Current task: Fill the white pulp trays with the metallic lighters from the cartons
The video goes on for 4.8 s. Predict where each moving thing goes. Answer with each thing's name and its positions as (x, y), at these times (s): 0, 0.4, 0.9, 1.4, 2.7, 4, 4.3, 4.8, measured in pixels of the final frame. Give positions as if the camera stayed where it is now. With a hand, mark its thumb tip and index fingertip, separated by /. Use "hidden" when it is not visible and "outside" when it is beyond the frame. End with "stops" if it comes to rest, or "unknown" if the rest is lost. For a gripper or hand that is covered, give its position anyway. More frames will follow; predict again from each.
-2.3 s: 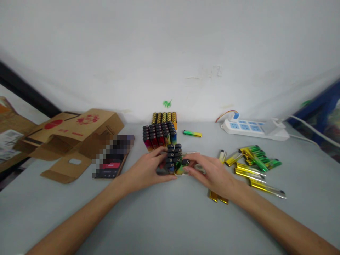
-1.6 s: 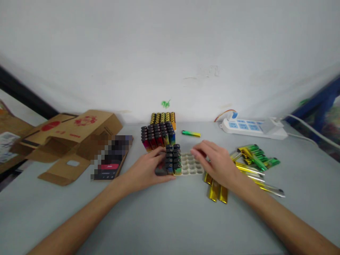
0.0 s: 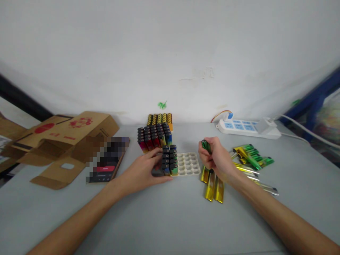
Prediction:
green-gold metallic lighter: (207, 147) (204, 147) (203, 150) (193, 149) (179, 149) stops
green-gold metallic lighter: (250, 159) (250, 159) (250, 159) (250, 159) (250, 159) (200, 144) (198, 144) (198, 148)
right hand: (203, 139)/(207, 153) (201, 137)/(205, 154) (199, 144)/(203, 158) (193, 141)/(183, 145) (195, 148)/(193, 145) (206, 143)/(209, 142) (199, 142)/(194, 138) (196, 144)/(190, 142)

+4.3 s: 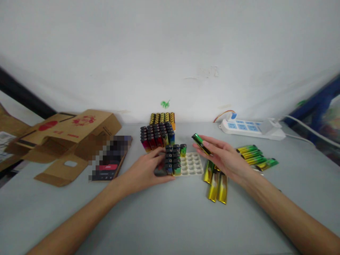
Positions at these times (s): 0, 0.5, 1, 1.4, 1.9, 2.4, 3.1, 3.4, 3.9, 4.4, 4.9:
green-gold metallic lighter: (201, 144) (201, 148) (213, 146) (214, 145) (212, 147) (205, 142) (188, 153) (184, 154) stops
right hand: (203, 142)/(197, 137) (200, 144)/(194, 142) (202, 144)/(212, 158) (206, 144)/(214, 156) (203, 146)/(211, 158) (199, 146)/(196, 144) (189, 156)/(187, 150) (188, 156)/(184, 151) (222, 137)/(221, 135) (236, 143)/(240, 144) (204, 184)/(207, 163)

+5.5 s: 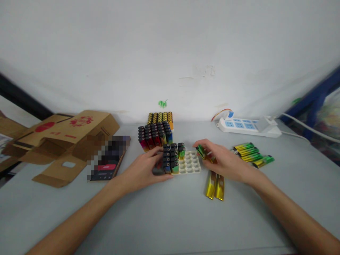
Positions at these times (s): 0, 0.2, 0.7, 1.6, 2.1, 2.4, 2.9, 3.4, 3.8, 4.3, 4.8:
green-gold metallic lighter: (202, 152) (199, 150) (208, 145) (213, 146) (212, 142) (202, 145) (186, 156) (183, 156) stops
green-gold metallic lighter: (243, 146) (243, 146) (243, 146) (243, 146) (243, 146) (243, 146) (243, 146) (243, 146) (243, 146) (242, 145) (227, 137)
right hand: (202, 161)/(193, 148) (198, 156)/(192, 142) (197, 142)/(205, 155) (202, 143)/(214, 155) (201, 141)/(207, 148) (197, 146)/(194, 144) (188, 158)/(186, 150) (186, 160)/(184, 149) (196, 150)/(199, 149) (232, 147)/(247, 150) (223, 139)/(228, 129)

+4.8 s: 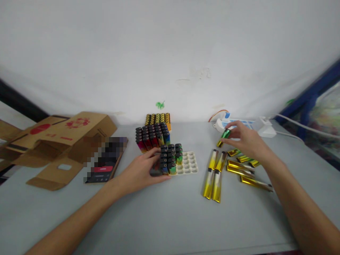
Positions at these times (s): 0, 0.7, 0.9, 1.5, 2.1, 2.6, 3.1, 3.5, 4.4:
green-gold metallic lighter: (224, 137) (200, 151) (200, 144) (209, 146) (192, 155) (182, 161) stops
green-gold metallic lighter: (235, 152) (235, 152) (235, 152) (235, 152) (235, 152) (235, 152) (235, 152) (235, 152) (226, 137)
right hand: (220, 140)/(224, 130) (194, 143)/(191, 150) (192, 144)/(199, 154) (200, 145)/(209, 156) (189, 154)/(186, 150) (183, 166)/(183, 159) (201, 150)/(201, 150) (232, 149)/(242, 149) (221, 137)/(220, 136)

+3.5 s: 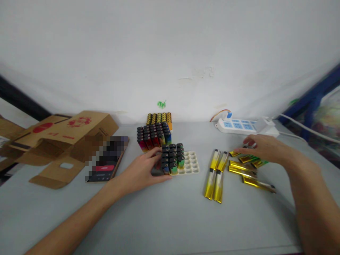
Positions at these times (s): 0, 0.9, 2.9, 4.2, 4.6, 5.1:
green-gold metallic lighter: (237, 152) (228, 137) (209, 139) (182, 168) stops
green-gold metallic lighter: (247, 159) (247, 159) (247, 159) (247, 159) (247, 159) (236, 149)
right hand: (234, 149)/(244, 149) (223, 137)/(222, 136) (202, 142)/(202, 144) (197, 157)/(202, 155) unknown

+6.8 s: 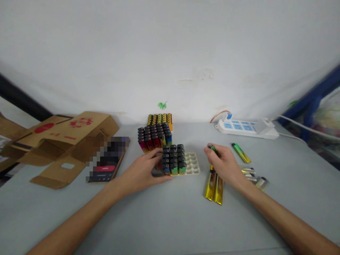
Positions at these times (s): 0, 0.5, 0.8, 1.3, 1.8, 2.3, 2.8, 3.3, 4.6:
green-gold metallic lighter: (214, 149) (212, 151) (215, 149) (196, 153) (189, 155) stops
green-gold metallic lighter: (241, 153) (241, 153) (241, 153) (241, 153) (241, 153) (241, 153) (233, 137) (215, 150) (193, 156)
left hand: (171, 177)/(168, 163) (171, 177)/(169, 164) (171, 177)/(169, 162) (169, 181)/(170, 163) (170, 184)/(167, 169) (169, 182)/(162, 175) (170, 183)/(168, 170) (170, 183)/(168, 168) (169, 182)/(168, 166)
right hand: (203, 148)/(212, 160) (200, 149)/(212, 160) (203, 146)/(213, 159) (194, 155)/(190, 149) (190, 160)/(186, 158) (230, 141)/(233, 143) (225, 138)/(229, 145) (202, 145)/(217, 161) (193, 158)/(192, 151)

